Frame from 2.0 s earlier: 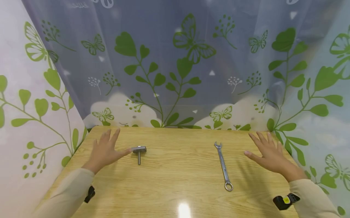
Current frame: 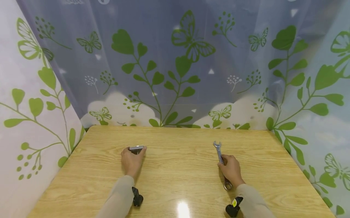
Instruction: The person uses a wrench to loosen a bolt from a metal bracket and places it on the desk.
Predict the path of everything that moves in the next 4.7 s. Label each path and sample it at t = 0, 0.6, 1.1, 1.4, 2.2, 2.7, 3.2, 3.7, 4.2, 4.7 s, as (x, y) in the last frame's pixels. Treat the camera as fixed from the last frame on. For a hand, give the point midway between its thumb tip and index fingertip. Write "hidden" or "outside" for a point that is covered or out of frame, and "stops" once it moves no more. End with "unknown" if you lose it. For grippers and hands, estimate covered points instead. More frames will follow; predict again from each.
silver combination wrench: (223, 165) (223, 165) (224, 165) (224, 165) (217, 166) (210, 165) (199, 167) (195, 168) (194, 170) (191, 171)
grey metal bracket with bolt: (136, 149) (136, 149) (136, 149) (137, 148) (152, 145) (159, 144) (164, 146) (167, 148) (169, 150) (169, 151)
left hand: (140, 145) (139, 145) (139, 145) (141, 144) (152, 141) (159, 141) (163, 143) (167, 145) (169, 147) (170, 147)
right hand: (218, 157) (220, 159) (219, 161) (219, 162) (213, 162) (205, 160) (196, 164) (192, 166) (191, 167) (188, 169)

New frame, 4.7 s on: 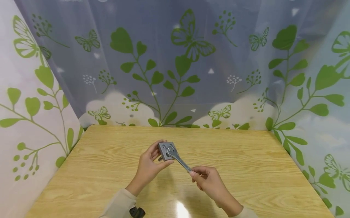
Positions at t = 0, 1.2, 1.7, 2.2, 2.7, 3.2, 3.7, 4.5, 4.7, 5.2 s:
silver combination wrench: (191, 172) (198, 167) (201, 171) (207, 172) (206, 167) (198, 169) (195, 169) (194, 171) (194, 171) (197, 166)
grey metal bracket with bolt: (168, 151) (176, 170) (181, 185) (175, 175) (168, 157) (168, 156) (169, 156) (170, 156) (171, 156) (173, 157)
left hand: (169, 148) (176, 164) (181, 177) (176, 168) (170, 152) (169, 152) (171, 152) (173, 153) stops
right hand: (188, 169) (196, 164) (198, 168) (204, 168) (203, 164) (196, 166) (193, 166) (191, 168) (191, 168) (195, 164)

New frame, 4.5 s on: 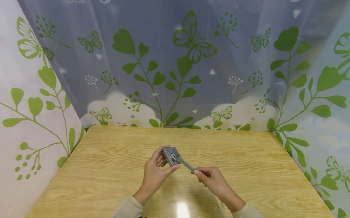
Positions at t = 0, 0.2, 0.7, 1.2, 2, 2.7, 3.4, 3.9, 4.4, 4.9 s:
silver combination wrench: (195, 171) (195, 172) (198, 167) (201, 161) (199, 165) (210, 166) (195, 170) (192, 173) stops
grey metal bracket with bolt: (172, 156) (172, 156) (174, 158) (179, 166) (182, 183) (169, 164) (169, 159) stops
left hand: (174, 153) (175, 153) (175, 155) (179, 161) (182, 175) (171, 158) (171, 154) stops
right hand: (192, 169) (192, 169) (196, 164) (199, 159) (197, 162) (204, 163) (192, 167) (189, 170) stops

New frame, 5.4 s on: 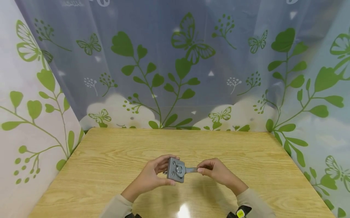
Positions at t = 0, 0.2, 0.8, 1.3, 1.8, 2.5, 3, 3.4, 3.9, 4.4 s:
silver combination wrench: (199, 170) (200, 171) (199, 172) (210, 172) (202, 177) (196, 179) (196, 179) (196, 178) (200, 173) (200, 170)
grey metal bracket with bolt: (176, 170) (178, 180) (180, 190) (176, 174) (174, 167) (175, 165) (176, 163) (176, 164) (180, 173) (183, 187)
left hand: (177, 166) (179, 173) (180, 182) (177, 169) (177, 162) (177, 159) (179, 159) (178, 160) (181, 168) (184, 179)
right hand: (195, 167) (196, 167) (196, 170) (206, 169) (199, 174) (193, 176) (193, 176) (193, 176) (196, 170) (197, 168)

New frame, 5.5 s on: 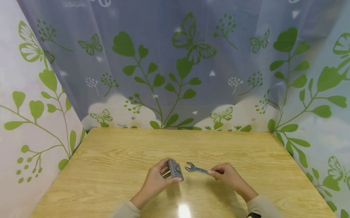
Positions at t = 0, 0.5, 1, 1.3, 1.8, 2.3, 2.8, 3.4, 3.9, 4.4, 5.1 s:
silver combination wrench: (210, 173) (200, 178) (195, 180) (194, 180) (194, 179) (200, 175) (202, 172) (204, 173) (208, 174) (196, 179) (192, 182)
grey metal bracket with bolt: (176, 171) (175, 165) (175, 165) (174, 165) (174, 163) (179, 175) (183, 191) (179, 190) (173, 171) (170, 164) (169, 164)
left hand: (177, 165) (178, 161) (177, 160) (177, 160) (177, 159) (180, 169) (185, 182) (181, 182) (175, 165) (173, 160) (172, 160)
right hand: (206, 169) (197, 174) (192, 177) (191, 178) (191, 176) (196, 172) (199, 170) (199, 172) (202, 171) (193, 175) (188, 178)

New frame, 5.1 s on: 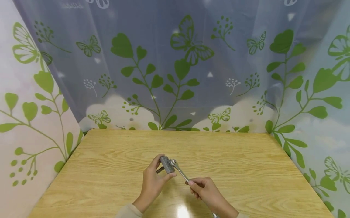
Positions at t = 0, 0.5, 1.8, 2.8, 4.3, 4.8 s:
silver combination wrench: (190, 183) (187, 185) (198, 176) (203, 174) (190, 185) (189, 186)
grey metal bracket with bolt: (167, 165) (167, 164) (175, 176) (177, 187) (168, 167) (168, 166)
left hand: (170, 161) (171, 160) (176, 171) (179, 179) (172, 163) (172, 162)
right hand: (186, 180) (183, 181) (195, 173) (199, 171) (186, 181) (185, 182)

